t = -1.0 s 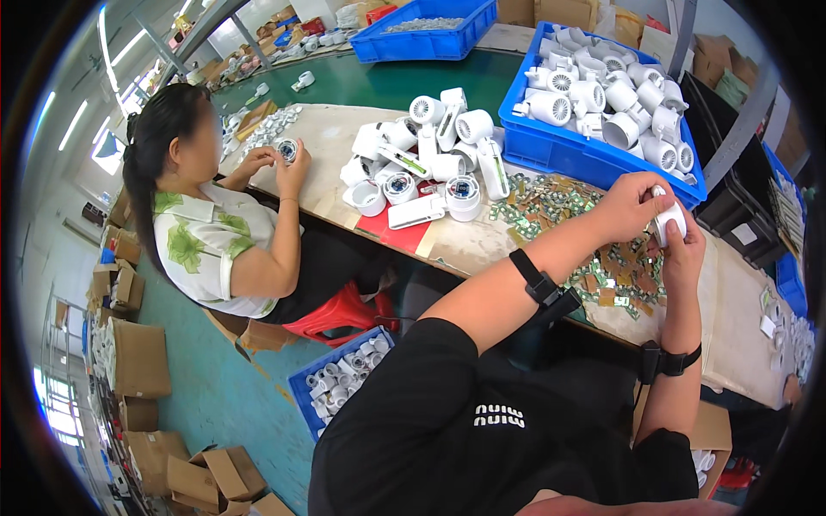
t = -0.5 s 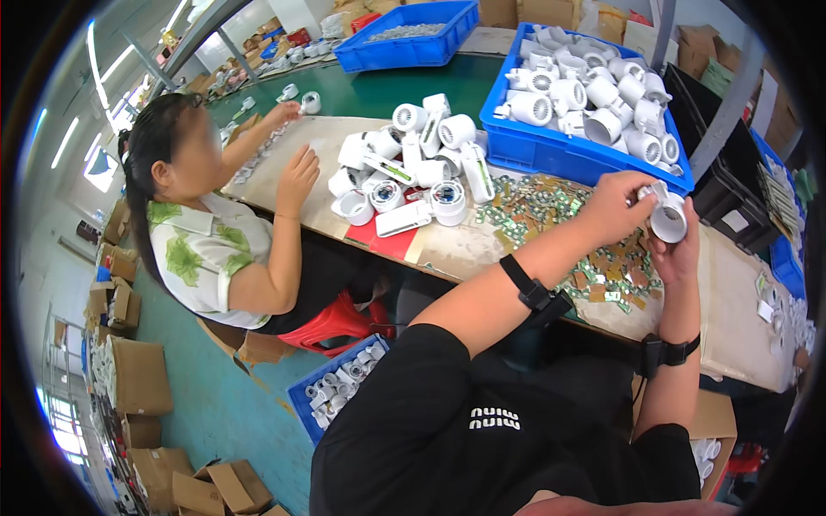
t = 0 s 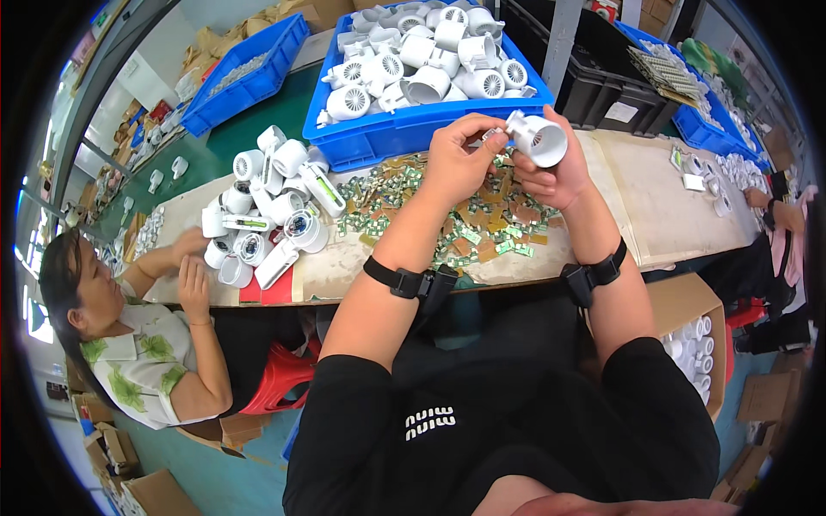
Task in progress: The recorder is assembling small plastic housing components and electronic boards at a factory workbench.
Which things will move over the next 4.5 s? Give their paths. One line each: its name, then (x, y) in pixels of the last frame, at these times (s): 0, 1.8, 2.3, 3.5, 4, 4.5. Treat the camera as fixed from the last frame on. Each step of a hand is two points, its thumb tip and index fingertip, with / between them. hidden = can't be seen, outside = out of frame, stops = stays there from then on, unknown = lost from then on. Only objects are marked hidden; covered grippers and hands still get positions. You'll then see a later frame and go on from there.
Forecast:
white plastic fan housing: (541, 139) (554, 124) (582, 163) (414, 136) (447, 129) (448, 135)
white plastic housing part: hidden hidden hidden (720, 192) (609, 122) hidden
left hand: (503, 136)/(505, 129) (128, 212)/(122, 212) (485, 365)/(475, 357) (395, 121)/(405, 99) (431, 132)/(435, 106) (461, 145)/(451, 115)
right hand: (547, 107)/(512, 135) (583, 107)/(542, 112) (614, 152)/(564, 135) (712, 198)/(732, 190) (607, 134)/(609, 102) (472, 156)/(466, 110)

